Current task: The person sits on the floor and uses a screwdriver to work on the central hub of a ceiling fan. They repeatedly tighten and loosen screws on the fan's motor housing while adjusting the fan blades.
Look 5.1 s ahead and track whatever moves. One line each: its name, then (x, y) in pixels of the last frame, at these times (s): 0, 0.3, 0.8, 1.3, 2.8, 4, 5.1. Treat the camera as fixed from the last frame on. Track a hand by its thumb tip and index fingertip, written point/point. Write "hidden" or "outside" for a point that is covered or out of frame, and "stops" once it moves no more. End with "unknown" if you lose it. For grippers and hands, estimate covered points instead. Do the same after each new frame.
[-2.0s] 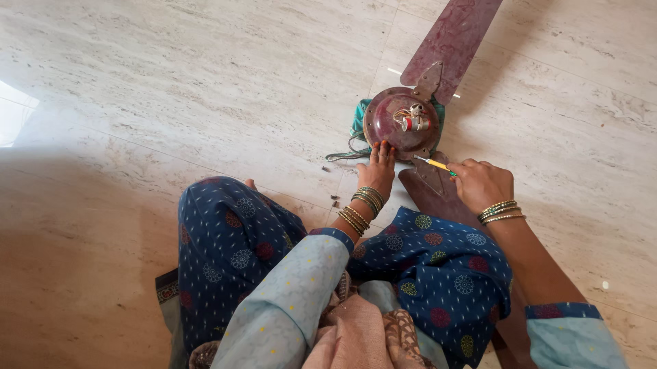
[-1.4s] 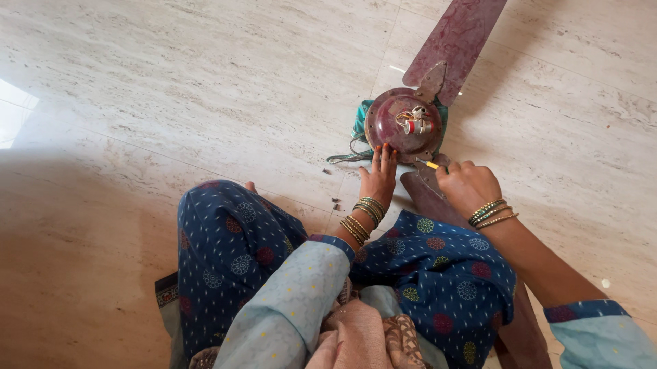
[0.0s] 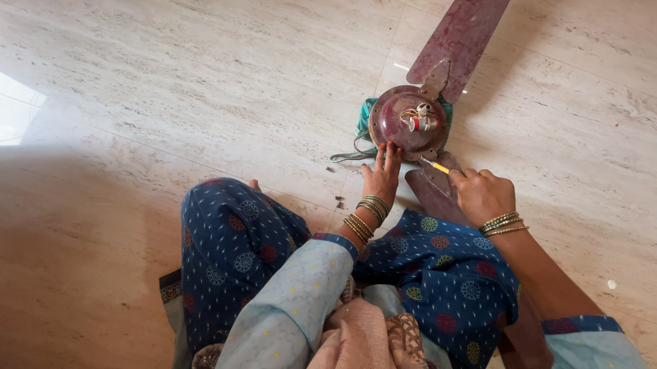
yellow and green screwdriver: (442, 168) (441, 167) (436, 156) (443, 162) (436, 158) (454, 161) (309, 177)
left hand: (393, 174)/(398, 148) (393, 173)/(397, 148) (393, 174)/(397, 149) (394, 174)/(400, 148) (394, 174)/(399, 150) (395, 172)/(399, 147) (309, 160)/(319, 159)
right hand: (462, 184)/(456, 178) (462, 186)/(453, 171) (452, 172)/(449, 171) (463, 175)/(457, 177) (452, 162)/(452, 166) (453, 173)/(456, 167) (382, 210)/(384, 201)

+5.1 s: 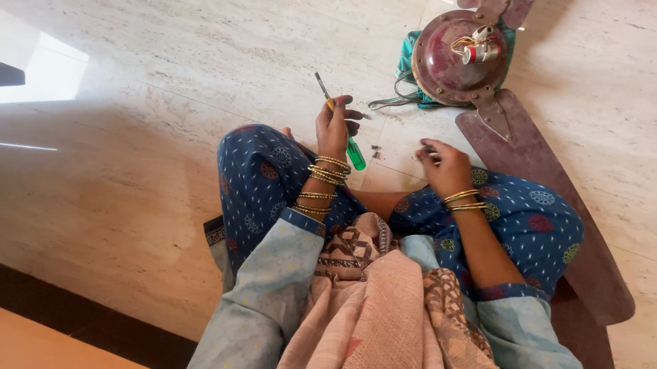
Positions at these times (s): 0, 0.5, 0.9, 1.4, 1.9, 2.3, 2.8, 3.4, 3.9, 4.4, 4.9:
yellow and green screwdriver: (340, 121) (347, 114) (345, 112) (353, 114) (369, 118) (371, 119) (372, 118) (372, 119) (388, 113) (385, 127) (383, 132)
small dark screw: (366, 117) (368, 114) (370, 112) (442, 93) (478, 90) stops
left hand: (340, 101)/(350, 100) (352, 100)/(361, 98) (352, 100)/(359, 98) (362, 107)/(367, 108) (378, 115)/(374, 124) (380, 114)/(377, 122) (380, 114)/(376, 122) (380, 115)/(375, 124) (393, 113)/(390, 108) (415, 125)/(426, 98) (423, 121)/(426, 100)
right hand: (419, 151)/(421, 142) (360, 149)/(364, 145) (366, 130)/(360, 126) (448, 96)/(447, 92) (487, 87)/(483, 80) (479, 85)/(479, 79) (473, 88)/(481, 86) (473, 85)/(479, 82) (476, 86)/(481, 86) stops

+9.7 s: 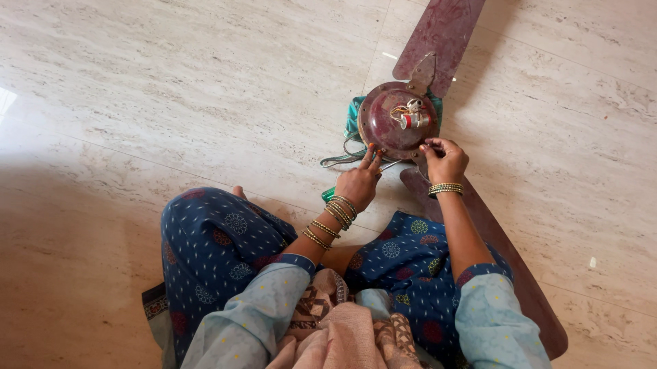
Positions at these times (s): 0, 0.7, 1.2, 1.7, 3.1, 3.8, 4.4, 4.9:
yellow and green screwdriver: (342, 188) (342, 188) (367, 162) (368, 163) (367, 161) (367, 162) (350, 166) (350, 163)
left hand: (378, 175)/(379, 153) (379, 174)/(380, 151) (375, 160)/(372, 144) (377, 159)/(374, 146) (375, 160)/(372, 144) (375, 161)/(373, 146) (362, 156)/(362, 155) (362, 151)/(362, 141)

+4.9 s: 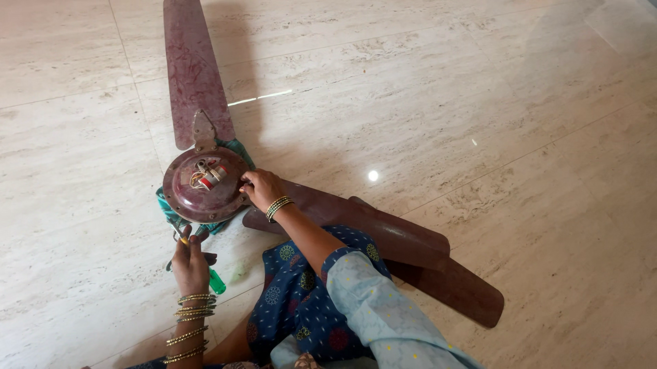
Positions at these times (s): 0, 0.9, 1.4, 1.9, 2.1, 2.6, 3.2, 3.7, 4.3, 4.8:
yellow and green screwdriver: (192, 253) (187, 255) (178, 249) (275, 187) (272, 187) (263, 182) (252, 174) (246, 169) (252, 163) (276, 164)
left hand: (193, 236)/(190, 226) (183, 239)/(179, 228) (156, 238)/(166, 219) (241, 240)/(211, 217) (244, 247)/(217, 222) (243, 242)/(219, 223) (244, 241)/(220, 223) (243, 241)/(220, 225) (243, 241)/(220, 223) (209, 230)/(179, 217)
right hand: (242, 186)/(245, 180) (239, 191)/(241, 188) (205, 279)/(194, 240) (281, 193)/(284, 180) (280, 192)/(277, 180) (275, 183)/(269, 178) (262, 170)/(257, 170) (251, 169)/(249, 157) (248, 156)/(259, 157) (279, 163)/(282, 163)

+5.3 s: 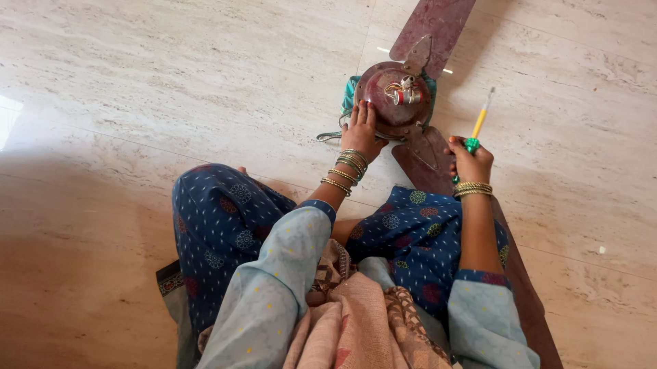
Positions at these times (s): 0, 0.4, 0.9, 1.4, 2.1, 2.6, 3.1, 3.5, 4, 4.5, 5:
yellow and green screwdriver: (474, 138) (430, 122) (429, 118) (440, 119) (471, 124) (475, 121) (501, 131) (489, 116) (457, 69) (450, 48) (456, 60)
left hand: (385, 143)/(369, 102) (379, 150)/(368, 111) (378, 149)/(369, 113) (383, 146)/(377, 114) (414, 128)/(411, 125) (413, 129)/(408, 127) (411, 178)/(408, 152) (383, 215)/(371, 159) (378, 219)/(370, 160) stops
right hand: (448, 141)/(451, 142) (408, 126)/(420, 129) (415, 122)/(423, 124) (425, 119)/(440, 117) (461, 119)/(464, 119) (462, 120)/(467, 118) (497, 119)/(494, 124) (468, 115)/(467, 115) (451, 77)/(459, 72) (445, 56)/(455, 45) (451, 70)/(456, 63)

